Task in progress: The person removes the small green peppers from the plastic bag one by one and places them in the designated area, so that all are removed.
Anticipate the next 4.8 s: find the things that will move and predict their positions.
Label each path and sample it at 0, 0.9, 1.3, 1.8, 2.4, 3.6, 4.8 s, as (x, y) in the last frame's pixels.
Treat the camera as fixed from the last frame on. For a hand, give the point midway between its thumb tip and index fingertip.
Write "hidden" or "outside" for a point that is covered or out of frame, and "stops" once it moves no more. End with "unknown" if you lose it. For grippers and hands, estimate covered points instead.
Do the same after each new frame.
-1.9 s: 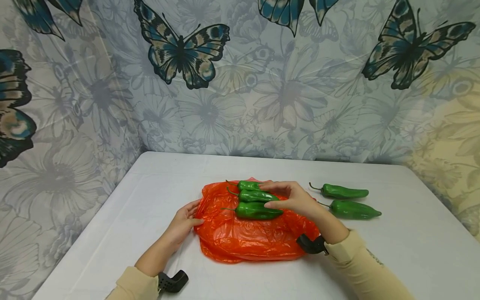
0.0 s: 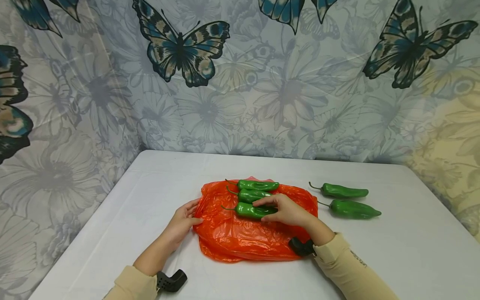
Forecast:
green pepper: (257, 211) (257, 213) (257, 213) (256, 212) (255, 213) (262, 197) (289, 194)
right hand: (263, 214) (265, 217) (265, 217) (265, 216) (263, 215) (272, 198) (299, 196)

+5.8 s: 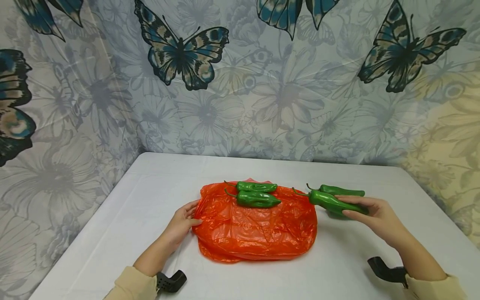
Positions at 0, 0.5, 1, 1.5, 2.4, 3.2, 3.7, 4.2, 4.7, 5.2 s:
green pepper: (335, 203) (350, 207) (354, 210) (359, 213) (363, 224) (362, 233) stops
right hand: (347, 206) (362, 210) (370, 214) (375, 218) (378, 227) (375, 234) stops

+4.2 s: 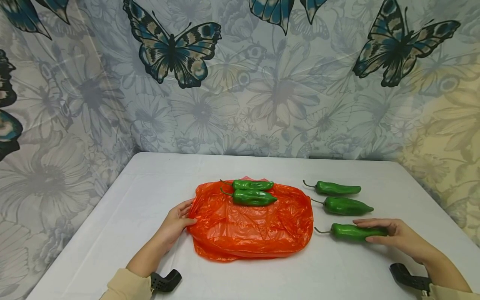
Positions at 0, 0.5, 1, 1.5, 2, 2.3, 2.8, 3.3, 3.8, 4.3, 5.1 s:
right hand: (369, 232) (369, 230) (369, 230) (367, 233) (367, 231) (369, 228) (370, 218) (357, 205) (334, 194) (325, 187) (286, 179)

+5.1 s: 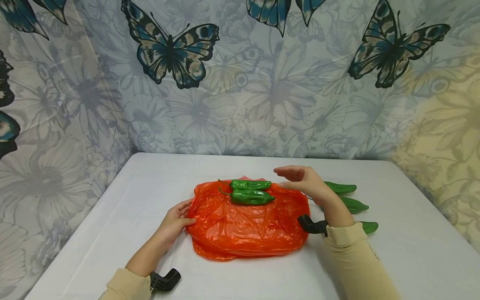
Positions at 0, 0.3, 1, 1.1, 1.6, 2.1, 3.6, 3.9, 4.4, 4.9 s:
green pepper: (251, 197) (251, 197) (251, 197) (251, 197) (251, 197) (250, 199) (251, 196) (251, 193) (253, 187) (262, 185)
right hand: (284, 178) (273, 174) (262, 179) (261, 182) (260, 191) (259, 196) (259, 195) (259, 192) (262, 187) (271, 183)

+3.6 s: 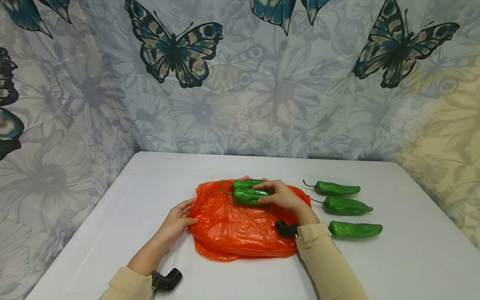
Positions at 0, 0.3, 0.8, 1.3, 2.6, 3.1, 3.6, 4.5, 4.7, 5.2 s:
green pepper: (253, 197) (253, 193) (255, 188) (265, 185) (311, 202) (332, 217) (350, 232) (365, 254) (367, 258) (368, 262)
right hand: (262, 195) (262, 192) (265, 187) (273, 184) (320, 201) (341, 217) (359, 231) (375, 253) (377, 257) (377, 260)

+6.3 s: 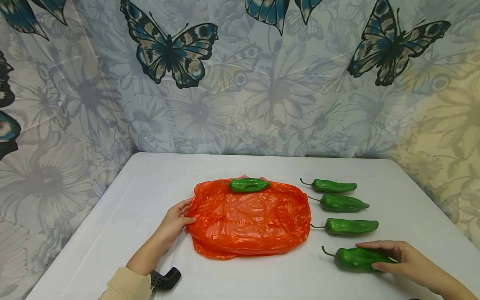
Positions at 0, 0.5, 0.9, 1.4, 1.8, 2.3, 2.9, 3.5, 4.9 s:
right hand: (373, 255) (375, 252) (373, 242) (360, 228) (332, 210) (295, 184) (272, 170) (261, 172) (257, 184)

